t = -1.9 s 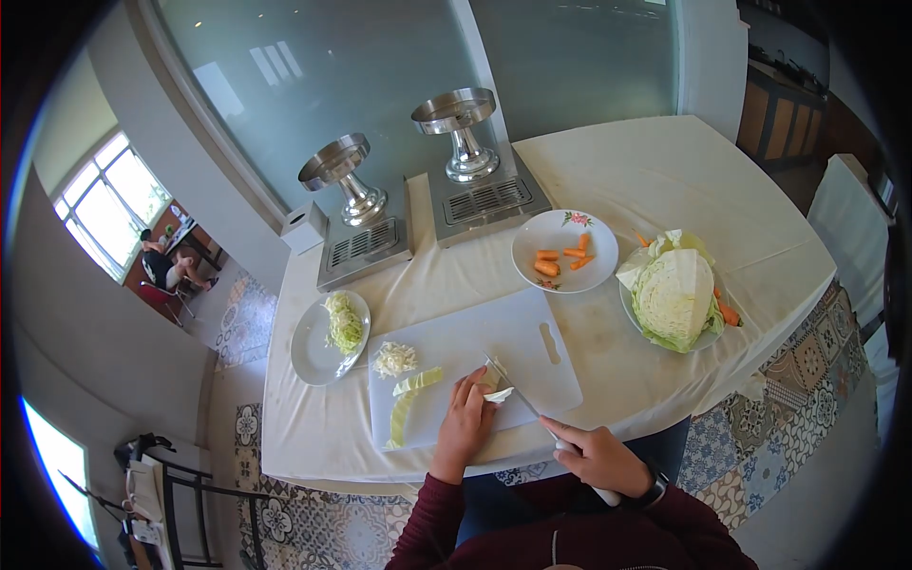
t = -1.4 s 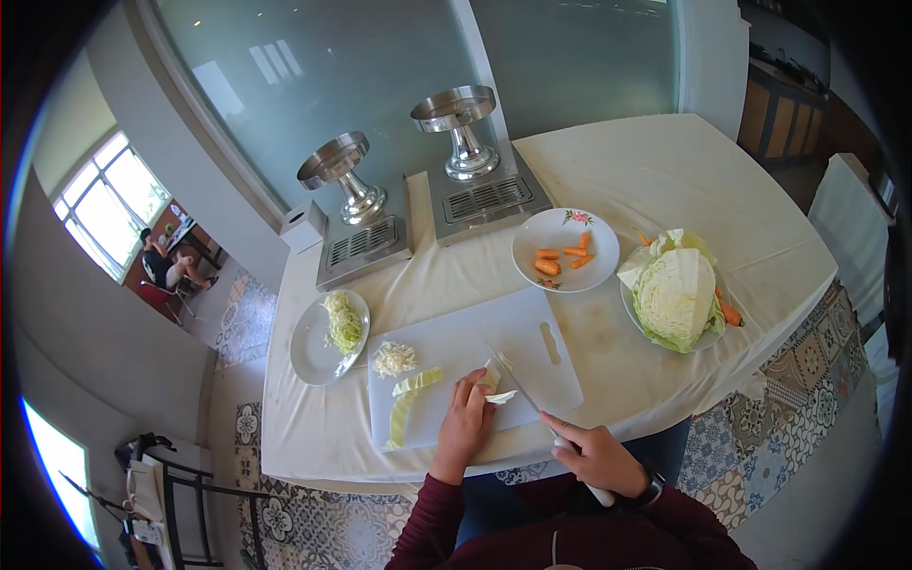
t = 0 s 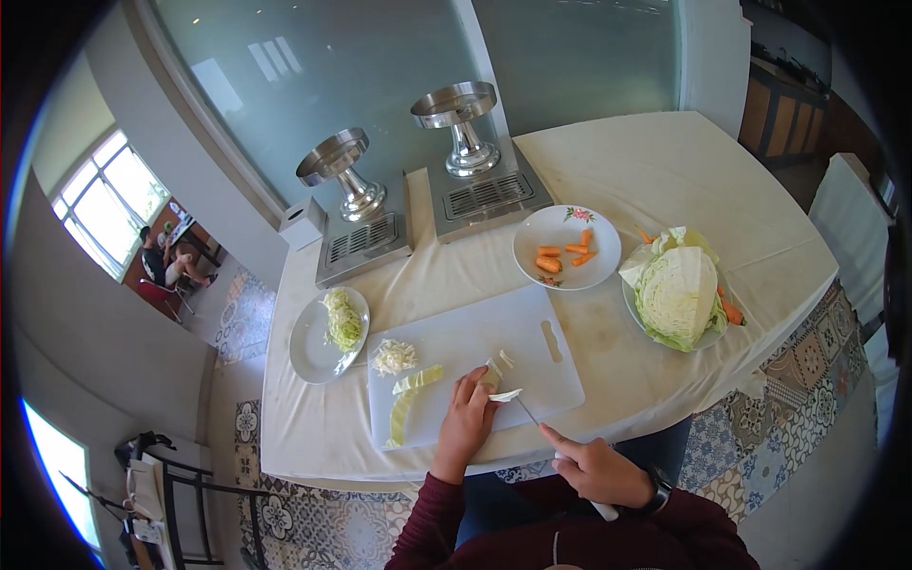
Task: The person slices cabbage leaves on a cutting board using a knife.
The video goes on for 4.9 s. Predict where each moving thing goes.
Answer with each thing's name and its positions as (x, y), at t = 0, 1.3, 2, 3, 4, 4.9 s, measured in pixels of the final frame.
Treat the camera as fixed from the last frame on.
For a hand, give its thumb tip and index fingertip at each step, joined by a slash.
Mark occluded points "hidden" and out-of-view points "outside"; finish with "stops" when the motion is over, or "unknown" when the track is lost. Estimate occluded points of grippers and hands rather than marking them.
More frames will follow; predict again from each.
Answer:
right hand: (557, 465)/(545, 425) (563, 455)/(549, 416) (557, 451)/(543, 411) (549, 454)/(534, 416) (543, 440)/(529, 408) (570, 463)/(556, 425)

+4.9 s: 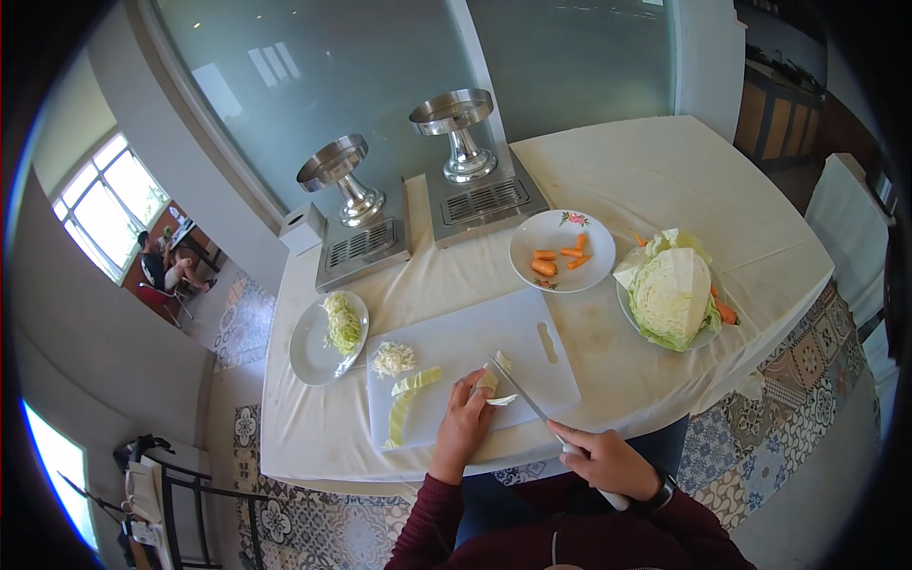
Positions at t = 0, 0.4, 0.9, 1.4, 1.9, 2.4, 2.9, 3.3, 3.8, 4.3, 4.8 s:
white-handled kitchen knife: (554, 430) (552, 429) (552, 440) (552, 444) (558, 450) (554, 429) (544, 434) (545, 441) (543, 442) (542, 443) (528, 428)
left hand: (491, 405)/(489, 396) (484, 403)/(493, 392) (491, 406)/(492, 396) (479, 419)/(479, 399) (475, 417)/(475, 385) (480, 410)/(475, 383) (481, 406)/(476, 378) (486, 401)/(479, 378) (480, 396)/(476, 372) (479, 387)/(477, 369) (480, 387)/(477, 368)
right hand: (566, 460)/(552, 423) (561, 460)/(550, 421) (559, 462)/(541, 423) (557, 463)/(540, 426) (555, 462)/(541, 424) (562, 457)/(550, 418) (552, 457)/(535, 419) (545, 457)/(532, 422) (543, 458)/(532, 422) (543, 459)/(532, 424) (528, 442)/(518, 406)

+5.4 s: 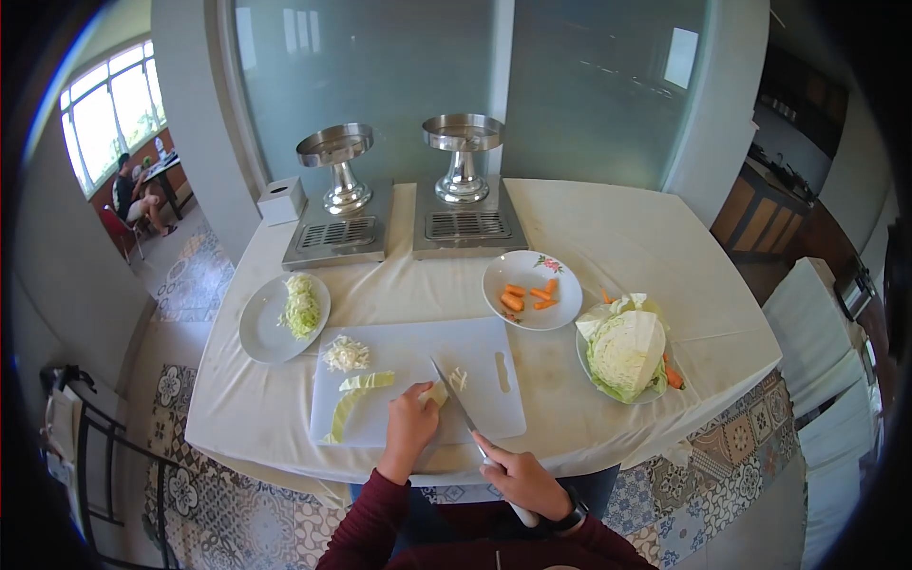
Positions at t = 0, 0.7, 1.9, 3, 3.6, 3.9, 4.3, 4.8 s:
white-handled kitchen knife: (480, 443) (497, 452) (511, 460) (506, 458) (501, 450) stops
right hand: (485, 470)/(478, 434) (503, 475)/(492, 436) (509, 476)/(498, 436) (515, 476)/(499, 444) (508, 470)/(493, 439) (516, 477)/(502, 441) (505, 471)/(498, 436) (503, 468)/(495, 433)

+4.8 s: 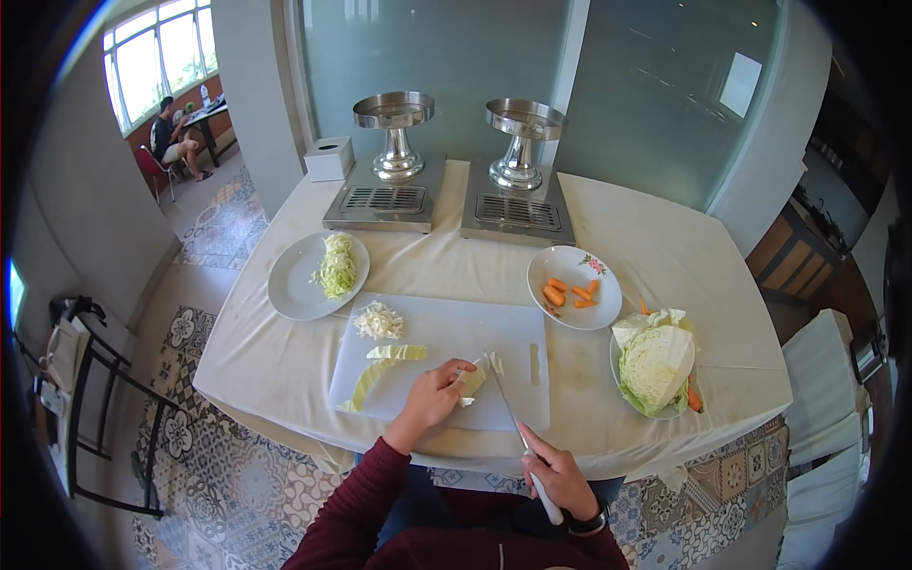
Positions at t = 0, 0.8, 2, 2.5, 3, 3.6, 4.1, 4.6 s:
white-handled kitchen knife: (522, 440) (522, 432) (541, 423) (533, 441) (530, 459) (520, 448) stops
left hand: (455, 388)/(471, 367) (470, 390)/(490, 360) (459, 384)/(471, 357) (451, 380)/(461, 370) (461, 385)/(469, 372) stops
right hand: (523, 462)/(520, 425) (527, 468)/(522, 430) (554, 445)/(546, 411) (538, 464)/(529, 425) (526, 470)/(521, 428) (523, 471)/(515, 431) (534, 473)/(523, 439) (528, 463)/(516, 428)

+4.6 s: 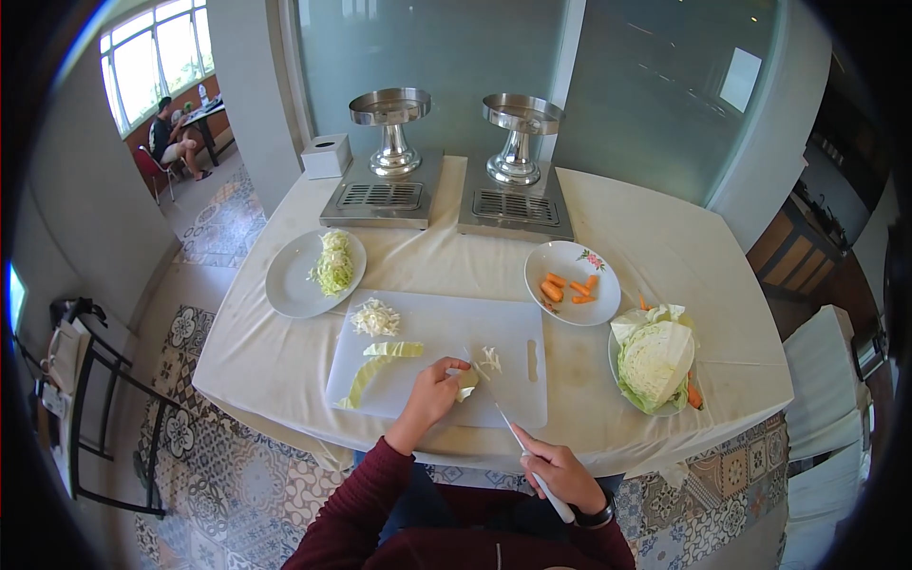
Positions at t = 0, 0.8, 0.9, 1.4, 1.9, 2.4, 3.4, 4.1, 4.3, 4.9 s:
white-handled kitchen knife: (520, 443) (521, 434) (525, 435) (516, 437) (514, 435) (528, 459) (531, 450) (541, 449) (541, 449) (515, 439)
right hand: (524, 460)/(512, 426) (526, 461)/(519, 423) (528, 459)/(522, 421) (521, 463)/(515, 423) (520, 462)/(511, 424) (529, 471)/(518, 436) (536, 470)/(524, 434) (546, 474)/(537, 435) (546, 470)/(537, 431) (524, 470)/(516, 431)

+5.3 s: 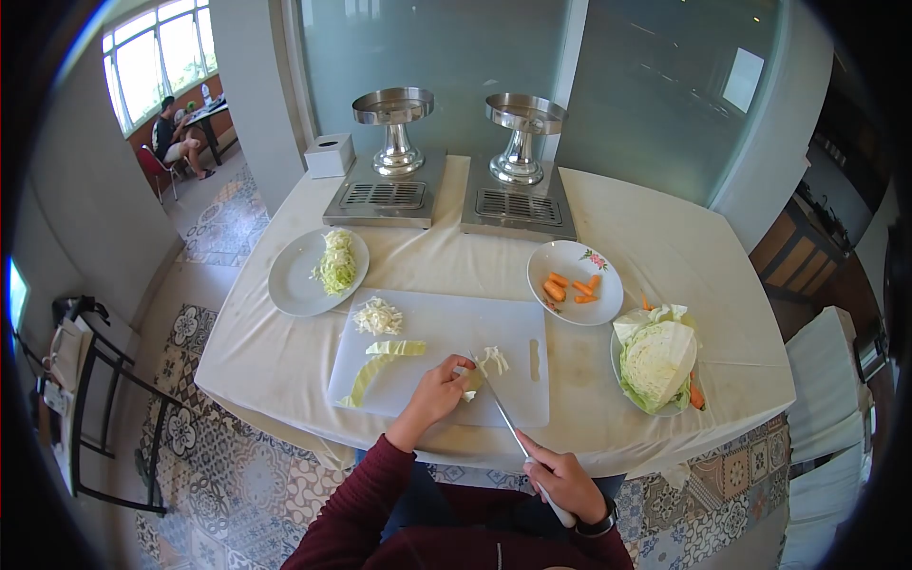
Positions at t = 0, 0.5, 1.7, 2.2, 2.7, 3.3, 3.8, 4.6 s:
white-handled kitchen knife: (520, 445) (522, 445) (531, 454) (522, 443) (519, 438) (521, 430) (531, 427) (511, 433)
right hand: (526, 469)/(518, 432) (530, 469)/(520, 434) (539, 482)/(529, 445) (528, 468)/(520, 429) (524, 464)/(516, 427) (525, 454)/(519, 417) (537, 451)/(530, 415) (515, 460)/(509, 422)

